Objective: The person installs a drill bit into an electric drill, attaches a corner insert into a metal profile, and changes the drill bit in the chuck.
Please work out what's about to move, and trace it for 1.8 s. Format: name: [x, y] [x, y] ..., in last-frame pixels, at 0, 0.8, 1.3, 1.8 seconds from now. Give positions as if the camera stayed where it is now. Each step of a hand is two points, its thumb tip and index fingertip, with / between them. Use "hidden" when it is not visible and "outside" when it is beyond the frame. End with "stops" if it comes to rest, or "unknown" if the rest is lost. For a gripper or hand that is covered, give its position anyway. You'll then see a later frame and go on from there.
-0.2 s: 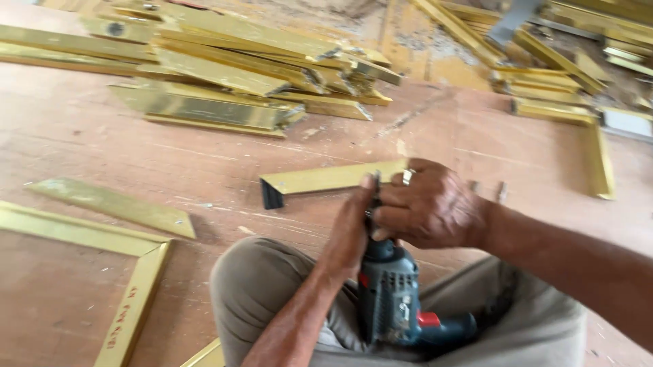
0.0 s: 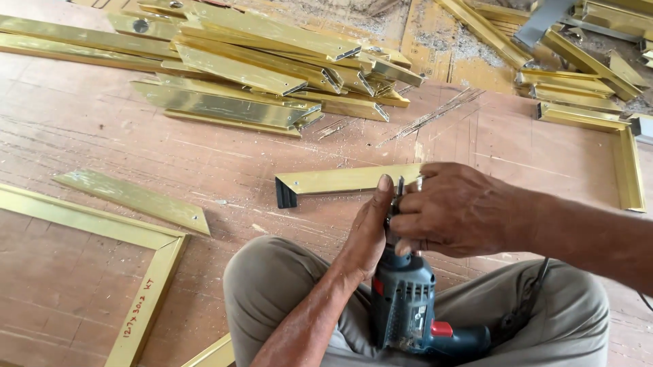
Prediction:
small metal chuck key: hidden [415, 230] [417, 216] [456, 188]
left hand: [380, 183]/[420, 196] [393, 201]/[412, 222] [394, 184]/[419, 213] [393, 182]/[411, 201]
right hand: [401, 252]/[414, 234] [396, 237]/[420, 227] [419, 221]/[422, 215] [459, 193]/[453, 189]

